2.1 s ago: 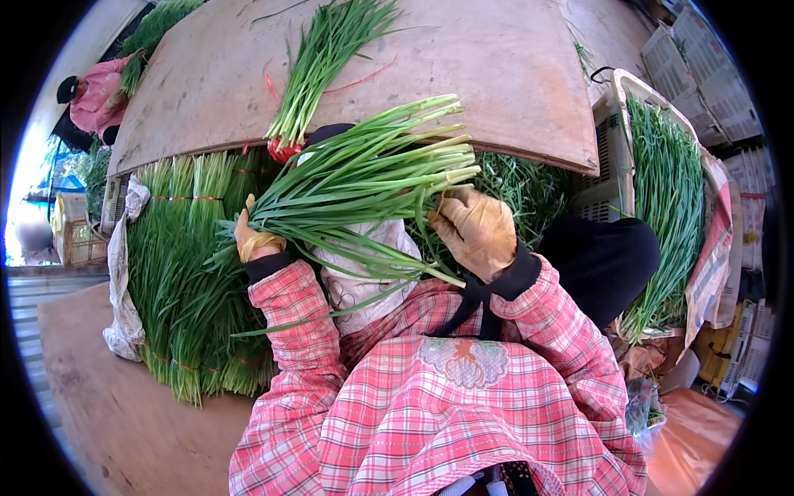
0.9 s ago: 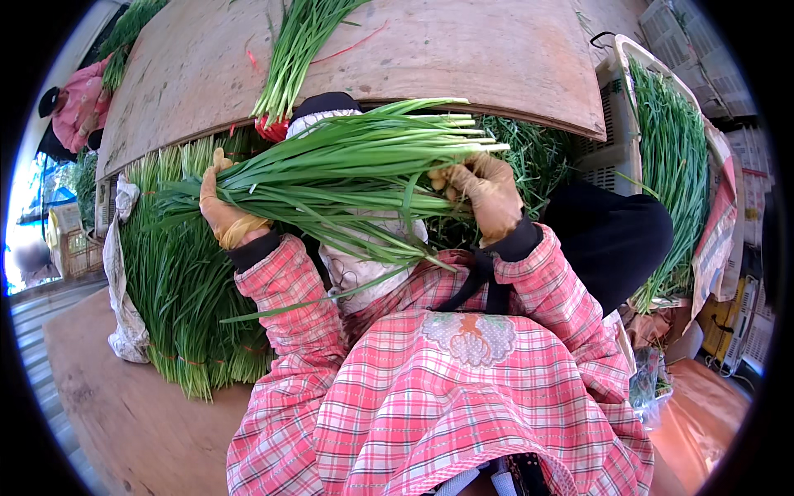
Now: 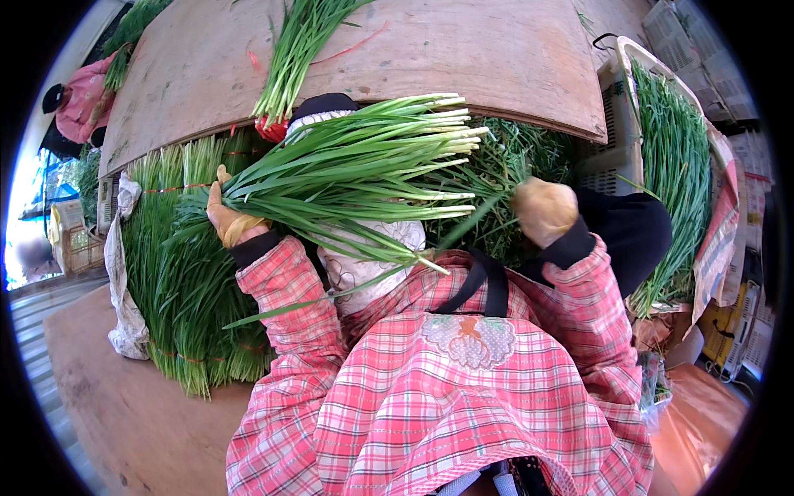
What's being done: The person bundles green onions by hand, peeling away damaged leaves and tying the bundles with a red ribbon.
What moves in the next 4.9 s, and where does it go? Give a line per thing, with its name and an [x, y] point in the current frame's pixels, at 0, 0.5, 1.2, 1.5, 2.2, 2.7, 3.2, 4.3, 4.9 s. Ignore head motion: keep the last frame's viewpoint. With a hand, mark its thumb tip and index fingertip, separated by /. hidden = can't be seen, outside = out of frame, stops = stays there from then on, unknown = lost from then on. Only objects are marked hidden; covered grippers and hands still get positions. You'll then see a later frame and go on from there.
bunch of green onions: [350, 165] [349, 164] [347, 167] [354, 165] [358, 167] [354, 156] [372, 163] [345, 175] [344, 177]
left hand: [213, 186]/[223, 165] [215, 185]/[224, 165] [218, 177]/[224, 159] [221, 177]/[227, 160] [222, 184]/[231, 164] [229, 191]/[237, 170] [241, 187]/[245, 176] [218, 183]/[222, 164] [223, 180]/[230, 169]
right hand: [525, 207]/[527, 202] [422, 214]/[422, 194] [432, 197]/[428, 181] [495, 186]/[496, 179] [530, 201]/[530, 200] [437, 194]/[426, 199] [461, 189]/[448, 190] [415, 218]/[417, 200] [466, 228]/[465, 221]

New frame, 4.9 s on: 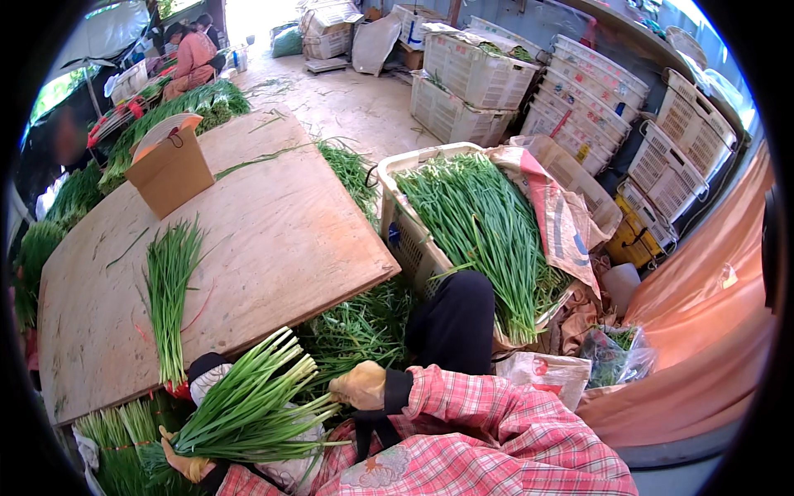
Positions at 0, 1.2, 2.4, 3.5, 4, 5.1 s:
right hand: [338, 401]/[336, 397] [295, 410]/[296, 406] [348, 390]/[349, 391] [329, 401]/[328, 399] [362, 390]/[344, 373] [333, 433]/[328, 423]

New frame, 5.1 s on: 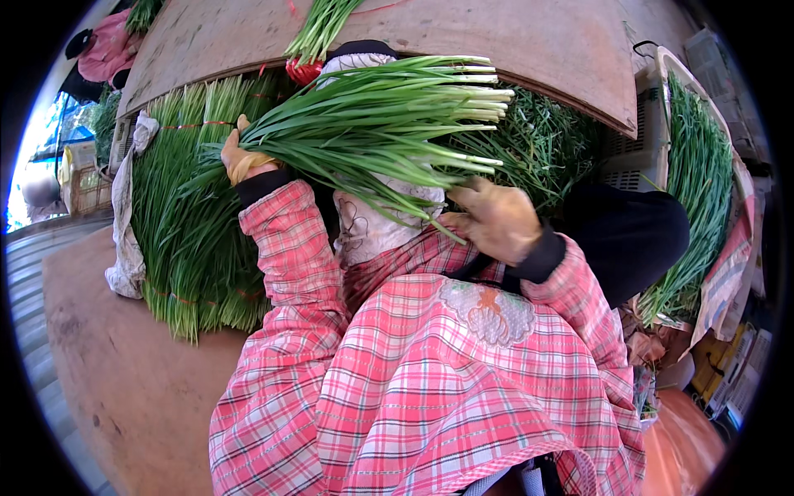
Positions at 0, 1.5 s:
right hand: [457, 220]/[460, 205] [431, 214]/[433, 204]

